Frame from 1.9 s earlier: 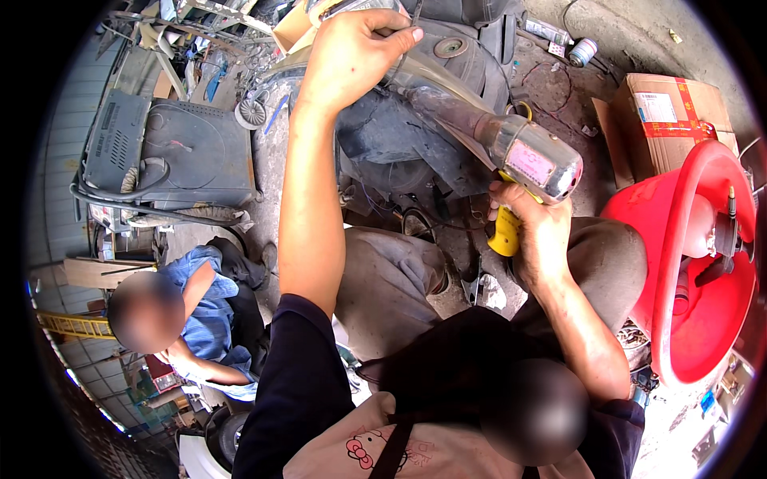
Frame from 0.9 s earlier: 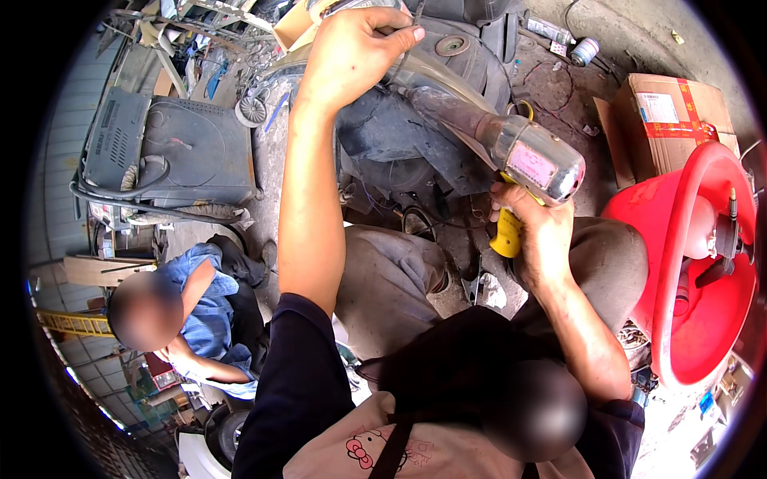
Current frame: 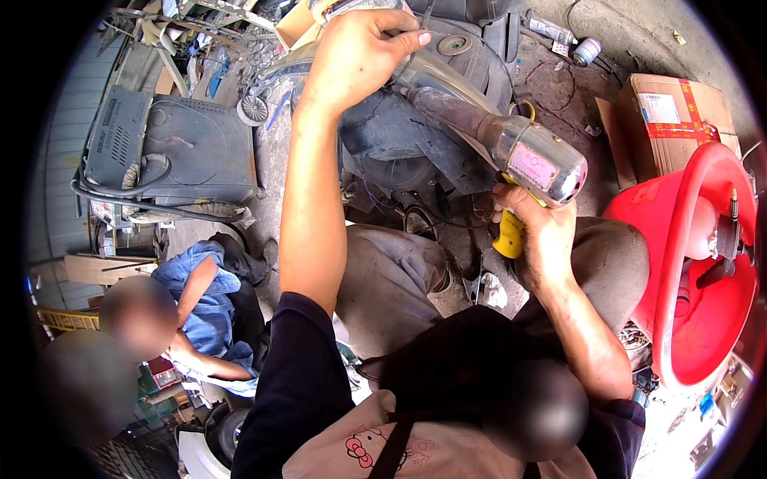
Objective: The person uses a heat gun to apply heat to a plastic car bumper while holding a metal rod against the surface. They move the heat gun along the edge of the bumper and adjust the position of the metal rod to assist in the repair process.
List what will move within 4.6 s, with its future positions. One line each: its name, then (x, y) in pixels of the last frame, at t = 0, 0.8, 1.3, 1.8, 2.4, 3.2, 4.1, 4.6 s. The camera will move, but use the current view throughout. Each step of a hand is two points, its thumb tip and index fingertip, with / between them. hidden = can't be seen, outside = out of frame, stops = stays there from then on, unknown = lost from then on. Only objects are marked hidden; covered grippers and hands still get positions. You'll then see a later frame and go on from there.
heat gun with yellow handle: (518, 152) (669, 134) (535, 55) (513, 68) (515, 72) (513, 78) (517, 86) (514, 88)
thin dark metal rod: (422, 28) (483, 125) (485, 122) (476, 152) (466, 162) (458, 171) (451, 175) (450, 174)
left hand: (429, 37)/(415, 35) (457, 143)/(456, 122) (460, 96)/(476, 119) (457, 128)/(467, 136) (454, 135)/(461, 141) (449, 143)/(454, 148) (447, 148)/(448, 152) (442, 150)/(446, 154)
right hand: (498, 194)/(503, 177) (645, 159)/(643, 155) (539, 102)/(549, 77) (516, 113)/(526, 91) (516, 113)/(529, 83) (509, 119)/(524, 91) (515, 130)/(521, 99) (514, 134)/(516, 97)

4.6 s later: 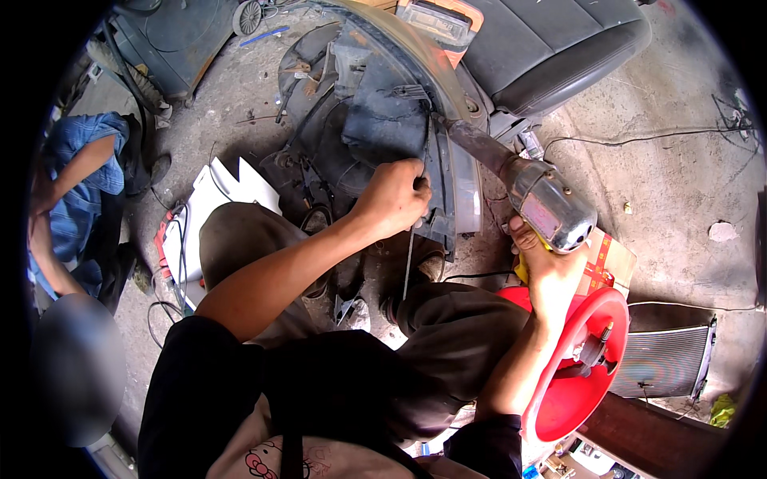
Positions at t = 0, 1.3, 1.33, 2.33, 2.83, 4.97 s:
heat gun with yellow handle: (536, 195) (614, 218) (618, 222) (543, 190) (543, 188) (604, 229)
thin dark metal rod: (417, 210) (316, 117) (324, 114) (361, 121) (366, 115) (382, 286)
car headlight assembly with grey plastic housing: (406, 102) (406, 102) (406, 102) (406, 102) (406, 102) (378, 107)
left hand: (425, 187)/(424, 192) (314, 85)/(328, 90) (320, 87)/(333, 92) (361, 97)/(372, 104) (367, 95)/(378, 101) (376, 204)/(385, 219)
right hand: (514, 224)/(529, 200) (605, 233)/(595, 220) (609, 238)/(599, 224) (537, 204)/(534, 207) (533, 204)/(535, 202) (587, 227)/(585, 227)

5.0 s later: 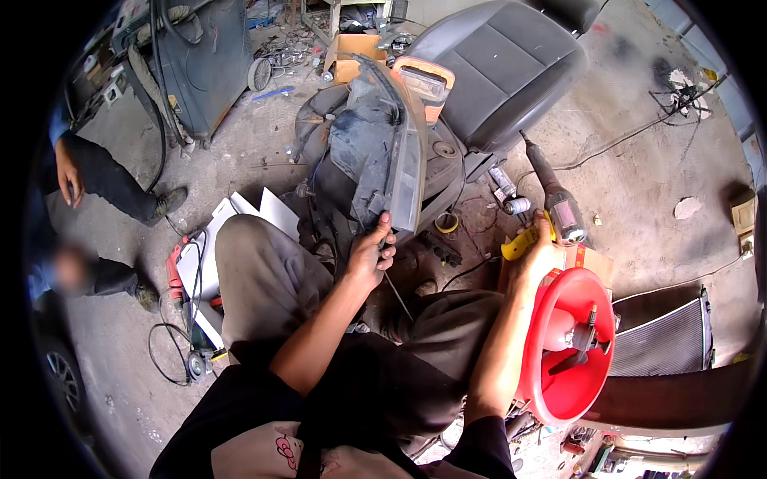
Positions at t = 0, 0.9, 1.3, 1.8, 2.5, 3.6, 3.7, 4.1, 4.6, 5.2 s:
heat gun with yellow handle: (556, 210) (529, 108) (368, 43) (331, 61) (427, 18) (508, 147) (512, 153) (531, 181) (496, 256) (496, 256)
thin dark metal rod: (388, 280) (367, 296) (370, 308) (370, 307) hidden hidden hidden (234, 184) (308, 212) (388, 241)
car headlight assembly with grey plastic housing: (381, 146) (373, 153) (376, 162) (380, 170) (383, 155) (382, 158) (386, 163) (391, 153) (383, 155) (383, 155)
left hand: (383, 212)/(389, 226) (346, 239)/(377, 251) (347, 238)/(383, 254) (350, 241)/(385, 257) (343, 243)/(338, 244) (308, 167)/(288, 163) (315, 170)/(290, 162) (317, 167)/(283, 163) (360, 196)/(363, 209) (384, 208)/(393, 206)
right hand: (542, 211)/(542, 213) (486, 126)/(498, 123) (362, 71)/(384, 59) (341, 78)/(352, 65) (419, 38)/(425, 32) (488, 150)/(498, 150) (491, 160)/(500, 159) (495, 183)/(505, 182) (463, 270)/(470, 264) (463, 270)/(470, 266)

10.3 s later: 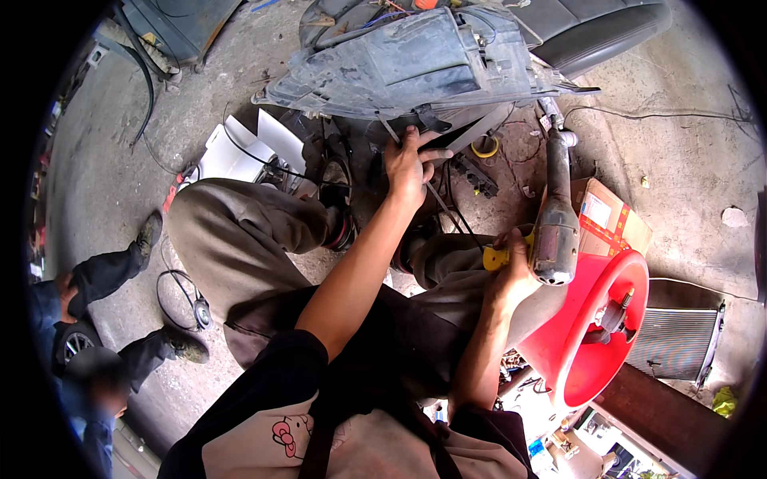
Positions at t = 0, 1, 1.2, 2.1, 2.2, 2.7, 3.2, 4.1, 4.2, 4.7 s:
heat gun with yellow handle: (554, 222) (505, 132) (501, 125) (505, 138) (505, 140) (520, 142) (535, 158) (553, 166) stops
thin dark metal rod: (421, 175) (415, 176) (413, 176) (403, 159) (402, 160) (409, 173) (393, 158) stops
left hand: (409, 127)/(416, 127) (412, 128)/(419, 122) (414, 131)/(417, 123) (413, 133)/(415, 127) (412, 132)/(414, 127) (408, 124)/(414, 123) (398, 115)/(404, 115) stops
right hand: (511, 231)/(525, 225) (469, 161)/(493, 154) (467, 155)/(493, 147) (473, 169)/(502, 155) (474, 171)/(504, 156) (484, 177)/(519, 162) (494, 192)/(532, 179) (508, 196)/(547, 188) stops

